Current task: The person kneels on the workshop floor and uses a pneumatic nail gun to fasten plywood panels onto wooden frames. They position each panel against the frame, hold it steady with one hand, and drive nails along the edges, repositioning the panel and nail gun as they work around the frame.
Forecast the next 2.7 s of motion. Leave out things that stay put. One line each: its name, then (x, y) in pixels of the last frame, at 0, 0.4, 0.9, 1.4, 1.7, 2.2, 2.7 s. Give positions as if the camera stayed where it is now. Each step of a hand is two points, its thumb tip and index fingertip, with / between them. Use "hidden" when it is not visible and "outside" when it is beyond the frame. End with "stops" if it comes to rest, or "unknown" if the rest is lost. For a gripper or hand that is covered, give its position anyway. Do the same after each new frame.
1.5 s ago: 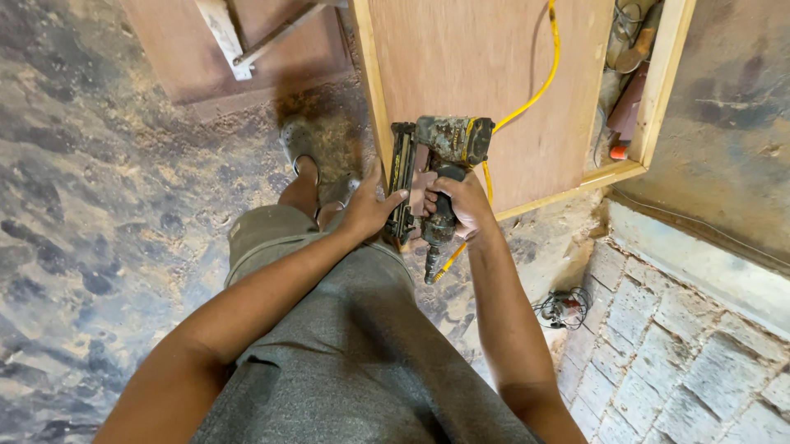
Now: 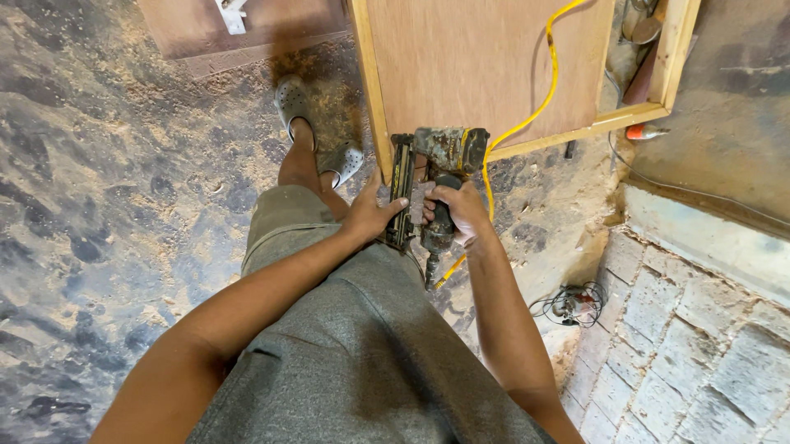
pneumatic nail gun: (434, 181) (434, 191) (486, 216) (610, 215) (718, 239) outside outside
yellow coiled air hose: (538, 109) (532, 123) (568, 115) (517, 74) (610, 48) outside outside
left hand: (405, 201)/(378, 163) (405, 209)/(377, 174) (398, 215)/(388, 190) (472, 137)/(462, 148) (552, 90)/(535, 90) (578, 17)/outside (586, 12)/(539, 13)
right hand: (429, 192)/(430, 195) (429, 202)/(431, 204) (475, 224)/(478, 212) (621, 236)/(618, 210) (710, 252)/(701, 250) outside outside

